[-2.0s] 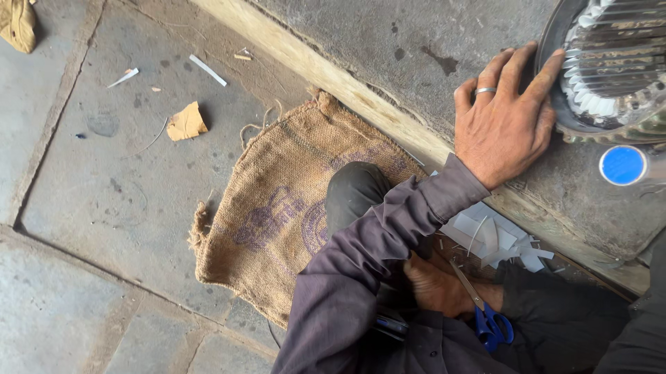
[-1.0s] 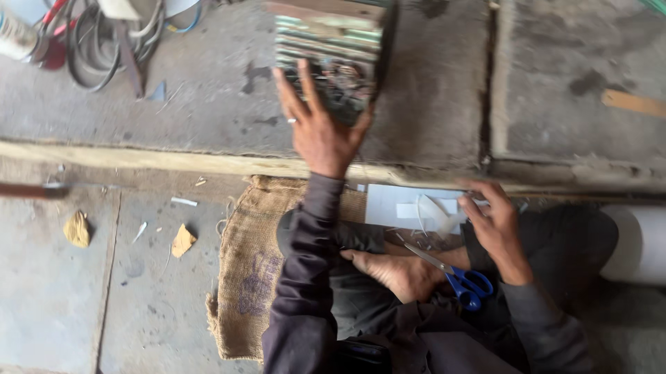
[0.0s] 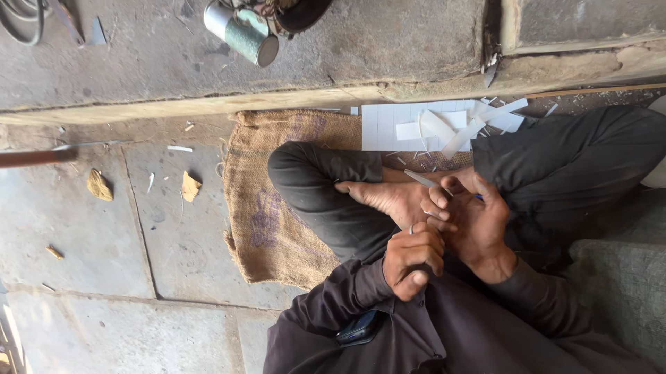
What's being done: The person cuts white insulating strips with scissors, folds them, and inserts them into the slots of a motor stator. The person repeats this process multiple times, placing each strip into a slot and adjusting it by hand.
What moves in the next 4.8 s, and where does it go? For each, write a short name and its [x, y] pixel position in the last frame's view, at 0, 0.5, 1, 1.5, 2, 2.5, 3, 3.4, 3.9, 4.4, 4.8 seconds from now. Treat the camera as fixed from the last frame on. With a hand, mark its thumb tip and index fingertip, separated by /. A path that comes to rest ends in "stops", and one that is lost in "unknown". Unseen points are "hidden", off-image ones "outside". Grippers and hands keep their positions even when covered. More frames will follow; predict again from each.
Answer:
blue-handled scissors: [435, 187] [435, 187] [435, 187] [435, 187] [435, 187] [457, 192] [452, 190] [441, 173] [461, 166] [480, 109] [407, 148]
white insulating strip: [421, 130] [421, 130] [421, 130] [405, 128] [430, 157] [390, 132] [363, 141] [360, 146] [352, 152] [335, 113] [345, 74]
left hand: [426, 275]/[435, 271] [393, 203]/[392, 208] [381, 201]/[384, 206] [378, 204]/[381, 208] [406, 177]/[409, 168] [392, 153]/[399, 157] [367, 158]/[374, 165] [364, 162]/[371, 168] [357, 166]/[365, 172] [349, 138]/[358, 143] [358, 108]/[366, 101]
right hand: [481, 174]/[444, 189] [431, 134]/[439, 107] [469, 144]/[453, 117] [411, 132]/[405, 111] [448, 154]/[418, 142] [467, 211]/[470, 188] [454, 219]/[448, 177] [441, 183]/[438, 169] [472, 169]/[460, 167] [522, 149]/[480, 110] [420, 193]/[392, 144]

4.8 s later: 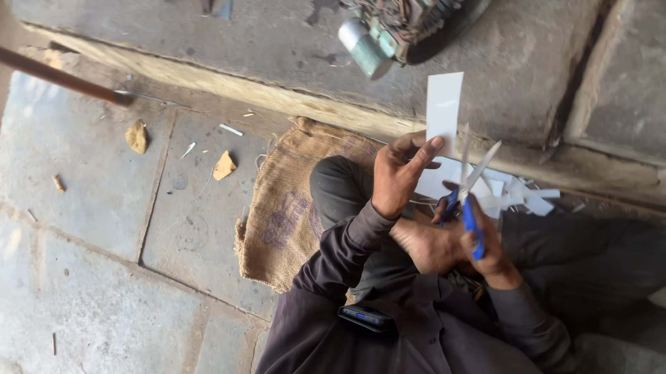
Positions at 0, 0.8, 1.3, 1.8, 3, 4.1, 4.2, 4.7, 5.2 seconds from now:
blue-handled scissors: [463, 194] [492, 209] [494, 209] [494, 211] [495, 222] [498, 214] stops
white insulating strip: [443, 112] [503, 141] [508, 142] [511, 141] [504, 137] [514, 143] stops
left hand: [436, 145]/[440, 143] [488, 170]/[489, 178] [492, 173]/[491, 178] [495, 172]/[493, 177] [489, 168]/[493, 175] [498, 175]/[499, 179] stops
right hand: [468, 236]/[445, 188] [479, 239]/[475, 200] [478, 233]/[478, 202] [476, 236]/[480, 202] [481, 255]/[479, 212] [478, 239]/[484, 207] [478, 239]/[484, 206] [475, 236]/[485, 211] [475, 235]/[485, 212]

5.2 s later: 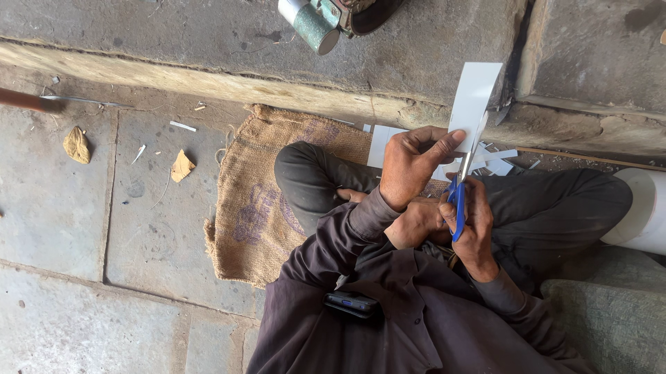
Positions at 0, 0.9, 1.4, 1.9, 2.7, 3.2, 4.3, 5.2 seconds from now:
blue-handled scissors: [461, 178] [466, 177] [466, 178] [467, 178] [474, 176] [476, 176] [482, 171] [487, 174]
white insulating strip: [473, 105] [476, 112] [478, 113] [480, 112] [486, 125] [484, 129] [482, 136] [479, 143]
left hand: [458, 138]/[458, 142] [462, 144]/[460, 149] [462, 145]/[462, 148] [465, 145]/[464, 149] [469, 154]/[467, 157] [467, 155]/[459, 140] [475, 134]/[472, 135] [476, 135]/[474, 128]
right hand: [441, 202]/[449, 179] [451, 205]/[453, 175] [447, 201]/[453, 178] [446, 199]/[455, 179] [460, 204]/[465, 171] [460, 204]/[465, 171] [461, 201]/[466, 171] [470, 206]/[465, 175]

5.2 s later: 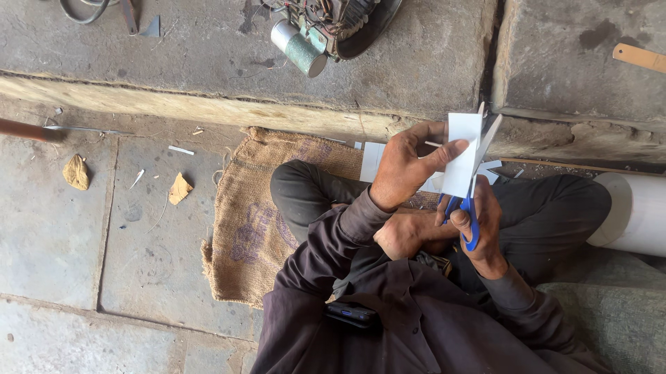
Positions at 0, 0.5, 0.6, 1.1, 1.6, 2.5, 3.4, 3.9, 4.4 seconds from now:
blue-handled scissors: [471, 183] [471, 180] [471, 179] [472, 179] [517, 137] [494, 161] [462, 184] [462, 184] [530, 183]
white insulating strip: [462, 155] [461, 163] [462, 164] [461, 163] [450, 169] [426, 141] [436, 146] [437, 144] [361, 137]
left hand: [458, 147]/[457, 141] [462, 141]/[458, 142] [461, 142]/[457, 143] [461, 144]/[457, 146] [455, 150]/[453, 151] [446, 151]/[449, 143] [455, 156]/[456, 151] [455, 156]/[457, 151] [379, 146]/[386, 137]
right hand: [457, 214]/[452, 185] [454, 209]/[454, 184] [453, 208]/[455, 183] [446, 204]/[456, 187] [481, 171]/[502, 133] [480, 196]/[476, 156] [453, 217]/[447, 181] [445, 214]/[448, 186] [497, 209]/[523, 189]

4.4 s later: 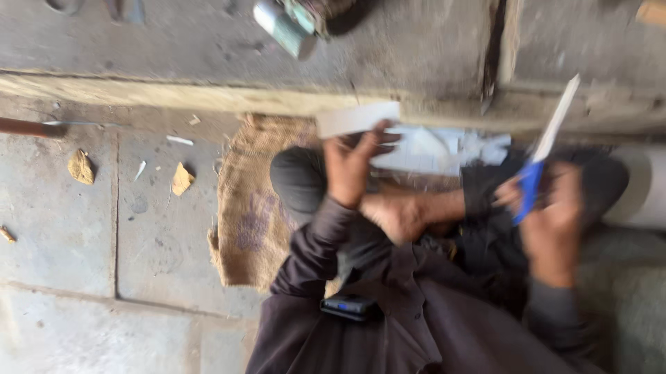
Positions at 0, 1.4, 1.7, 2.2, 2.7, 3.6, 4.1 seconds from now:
blue-handled scissors: [538, 161] [461, 227] stops
white insulating strip: [358, 118] [411, 225] [420, 208] [437, 194] [431, 192] [432, 189] [435, 195]
left hand: [377, 128]/[384, 118] [404, 220]/[402, 219] [413, 191]/[414, 188] [427, 172]/[427, 163] [424, 174]/[424, 163] [430, 170]/[428, 158] [432, 172]/[433, 161]
right hand: [503, 190]/[531, 167] [415, 209]/[415, 195] [429, 189]/[427, 178] [439, 167]/[441, 160] [440, 171]/[443, 160] stops

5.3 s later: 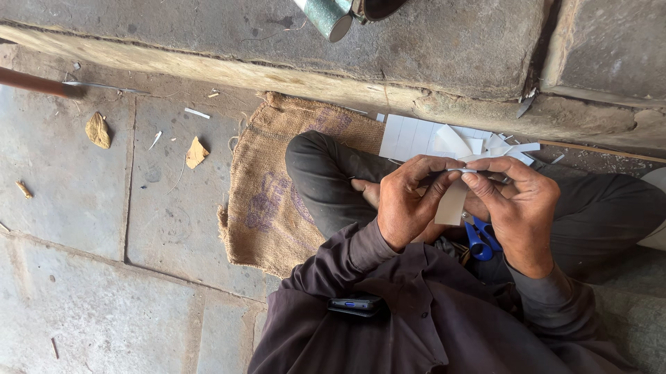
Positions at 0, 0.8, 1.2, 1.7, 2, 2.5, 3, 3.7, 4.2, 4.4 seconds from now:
white insulating strip: [452, 197] [453, 201] [454, 202] [453, 204] [442, 174] [455, 188] [461, 195] stops
left hand: [457, 176]/[459, 165] [458, 183]/[458, 167] [457, 178]/[458, 170] [448, 180]/[454, 175] [423, 161]/[430, 155] [450, 177]/[451, 161] [451, 173]/[453, 162] [462, 174]/[461, 161] [466, 169]/[462, 156] [467, 170]/[460, 158]
right hand: [467, 177]/[471, 165] [472, 176]/[478, 168] [471, 176]/[477, 168] [469, 178]/[471, 169] [445, 190]/[447, 174] [475, 171]/[478, 154] [466, 172]/[470, 164] [478, 173]/[481, 160] stops

